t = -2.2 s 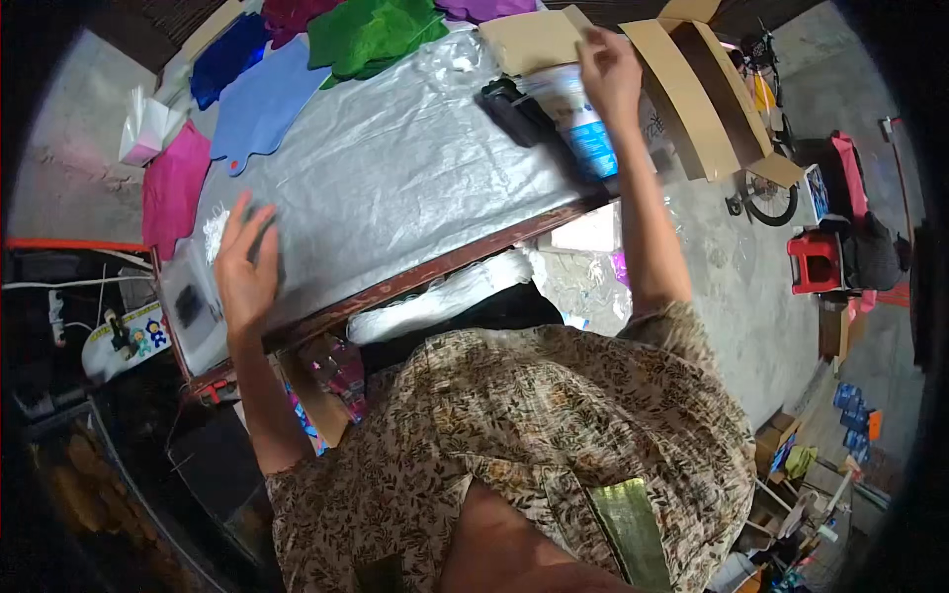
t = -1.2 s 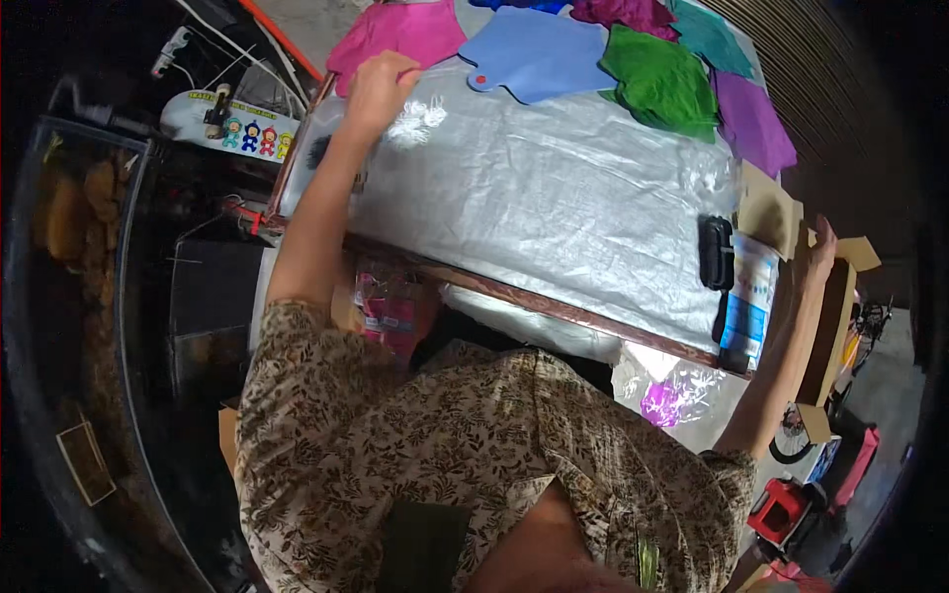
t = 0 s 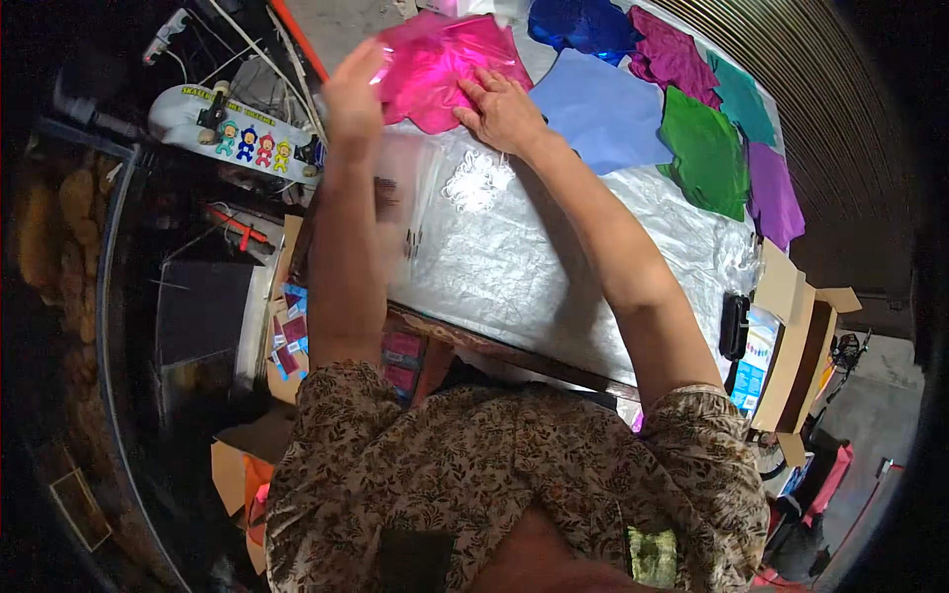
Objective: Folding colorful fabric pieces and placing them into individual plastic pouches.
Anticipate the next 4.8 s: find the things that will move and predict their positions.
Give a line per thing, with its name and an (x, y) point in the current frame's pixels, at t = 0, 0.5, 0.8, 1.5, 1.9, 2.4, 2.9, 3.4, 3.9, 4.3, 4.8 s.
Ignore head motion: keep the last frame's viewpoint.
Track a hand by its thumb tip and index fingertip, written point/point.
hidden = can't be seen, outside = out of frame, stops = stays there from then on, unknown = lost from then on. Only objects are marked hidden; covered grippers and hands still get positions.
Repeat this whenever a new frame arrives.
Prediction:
pink foil balloon sheet: (437, 62) (343, 72) (643, 221) (647, 310) (654, 303) (589, 326) stops
light blue foil balloon sheet: (601, 111) (601, 111) (601, 111) (601, 111) (601, 111) (603, 106) (549, 46) (601, 155) (637, 273) (633, 277) (619, 252)
left hand: (376, 52)/(375, 45) (404, 55)/(405, 37) (612, 256)/(620, 256) (610, 225)/(620, 216) (605, 151)/(602, 139) (604, 137)/(596, 135) outside (654, 103)/(657, 94) (611, 333)/(619, 327) (564, 247)/(554, 232) (556, 222)/(547, 200)
right hand: (455, 111)/(463, 79) (498, 121)/(494, 86) (715, 212)/(709, 195) (620, 311)/(625, 266) (623, 315)/(621, 268) (637, 209)/(641, 176) (587, 139)/(598, 121) (664, 145)/(636, 145) (689, 291)/(675, 293) (678, 314)/(675, 318) (670, 286)/(669, 296)

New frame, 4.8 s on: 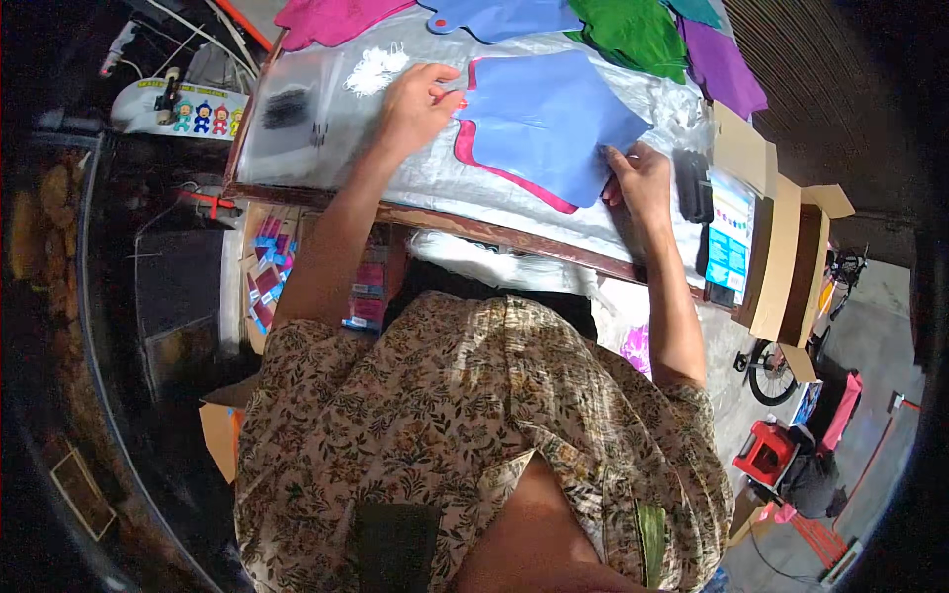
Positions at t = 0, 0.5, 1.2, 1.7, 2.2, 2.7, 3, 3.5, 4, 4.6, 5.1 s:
light blue foil balloon sheet: (549, 126) (538, 128) (521, 129) (524, 146) (524, 146) (524, 146) (524, 146) (524, 146) (524, 146) (524, 146) hidden
green foil balloon sheet: (632, 33) (632, 33) (632, 33) (632, 33) (631, 26) (625, 6) (604, 32) (551, 101) (560, 127) stops
left hand: (465, 98)/(456, 81) (459, 112)/(460, 85) (514, 53)/(521, 38) (608, 59)/(611, 52) (612, 41)/(600, 37) outside outside (516, 149)/(527, 156) (467, 122)/(485, 100) (462, 120)/(477, 83) (472, 122)/(493, 92)
right hand: (606, 148)/(609, 160) (595, 155)/(601, 171) (574, 191)/(598, 155) (688, 200)/(694, 178) (658, 70)/(655, 48) (607, 55)/(627, 35) (613, 50)/(630, 31) (681, 110)/(618, 118) (619, 147)/(621, 160) (609, 154)/(608, 158) (612, 149)/(611, 162)

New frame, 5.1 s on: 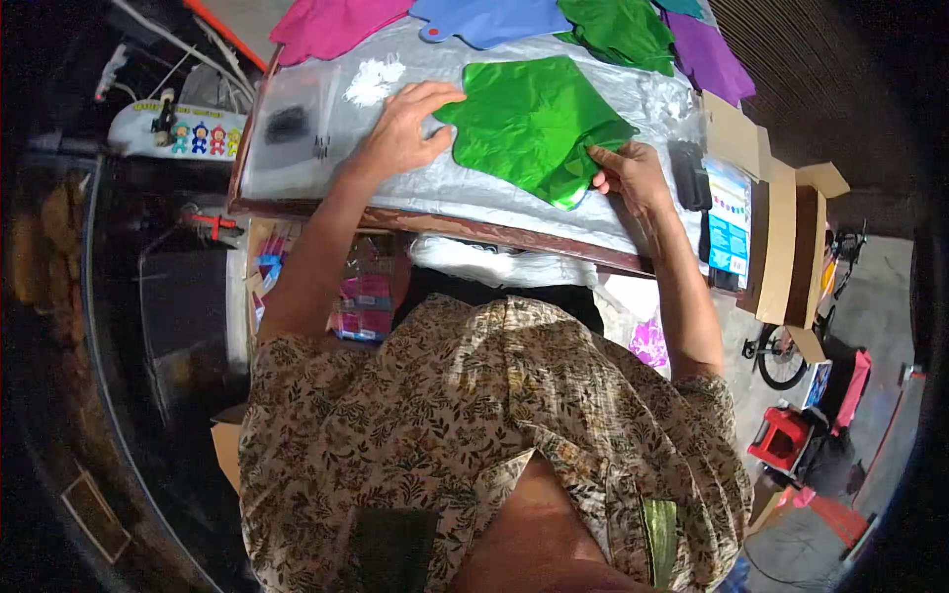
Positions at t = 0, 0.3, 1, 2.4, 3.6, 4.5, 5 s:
green foil balloon sheet: (534, 126) (530, 129) (509, 158) stops
light purple foil balloon sheet: (707, 56) (707, 56) (707, 56) (696, 62) (659, 41) (581, 144) (576, 142)
left hand: (444, 131)/(463, 98) (430, 135)/(448, 104) (674, 67)/(677, 63) (694, 68)/(688, 62) (603, 6)/(621, 6) (485, 134)/(486, 99) (506, 145)/(506, 115)
right hand: (590, 143)/(590, 157) (606, 169)/(631, 170) (711, 157)/(715, 138) (722, 96)/(720, 88) (719, 77)/(672, 73) (624, 178)/(622, 176) (622, 178)/(615, 177)

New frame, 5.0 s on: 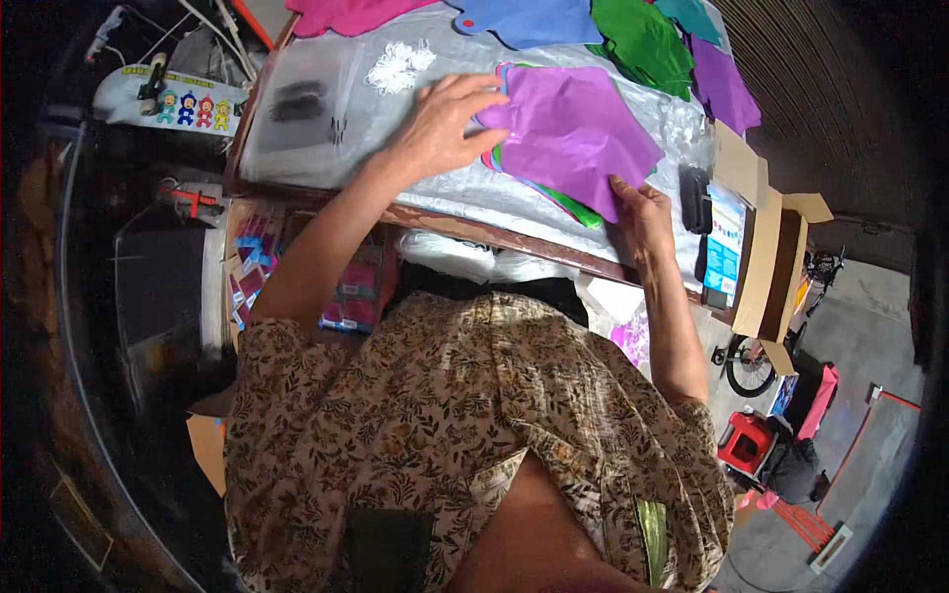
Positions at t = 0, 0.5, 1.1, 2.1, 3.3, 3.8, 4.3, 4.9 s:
left hand: (498, 133)/(501, 100) (483, 129)/(490, 107) outside outside outside outside unknown
right hand: (617, 180)/(610, 178) (568, 218)/(579, 163) (596, 138)/(590, 100) (556, 36)/(553, 12) outside outside outside outside/(562, 6)

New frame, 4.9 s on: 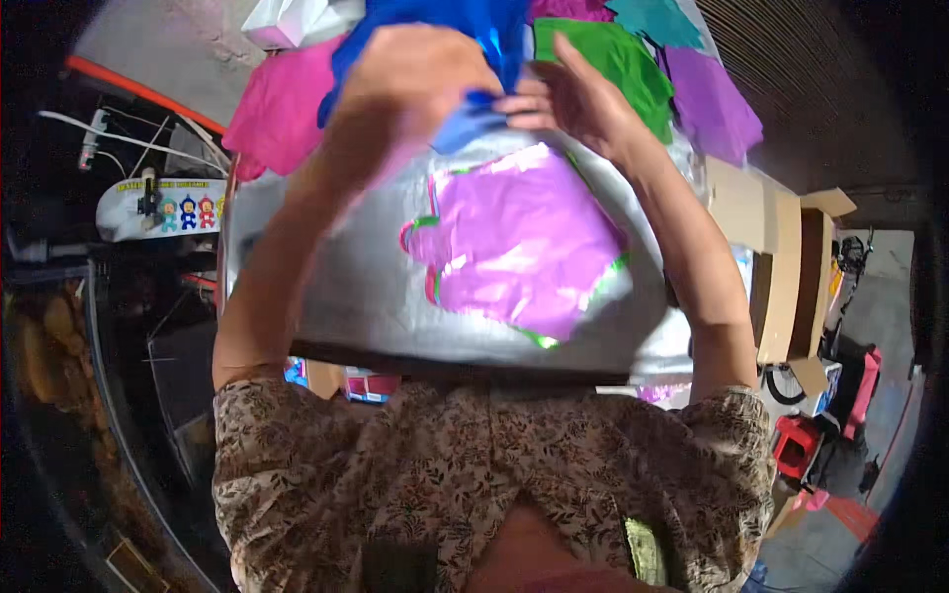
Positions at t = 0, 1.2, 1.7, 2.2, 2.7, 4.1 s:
dark blue foil balloon sheet: (445, 37) (550, 256) (535, 253) (549, 248) (536, 255) (533, 237)
magenta foil balloon sheet: (571, 7) hidden hidden hidden hidden outside
left hand: (465, 87)/(475, 82) (451, 290)/(449, 275) (457, 293)/(456, 276) (479, 314)/(474, 291) (470, 315)/(466, 291) (550, 3)/outside
right hand: (557, 35)/(503, 73) (611, 223)/(615, 228) (590, 217)/(610, 219) (604, 215)/(616, 217) (559, 281)/(557, 232) (598, 91)/(596, 56)

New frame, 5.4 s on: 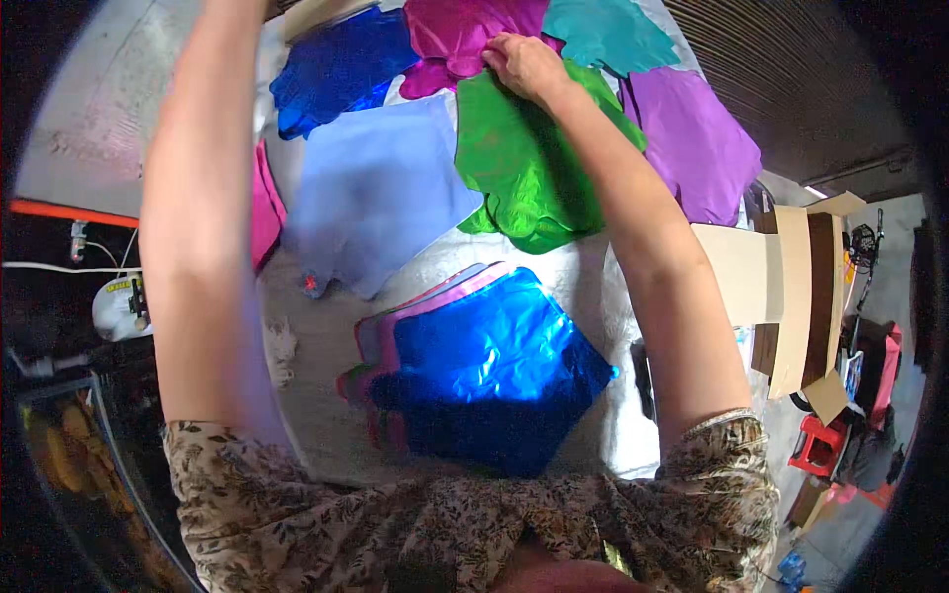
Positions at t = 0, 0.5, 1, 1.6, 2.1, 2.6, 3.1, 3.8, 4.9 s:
magenta foil balloon sheet: hidden (391, 21) (606, 391) (574, 364) (546, 341) (550, 352) (536, 358) (543, 387) (543, 387)
right hand: (480, 54)/(490, 46) (608, 44)/(571, 54) (737, 378)/(663, 346) (620, 373)/(621, 350) (604, 350)/(600, 331) (615, 380)/(616, 365) (566, 420)/(587, 367) unknown

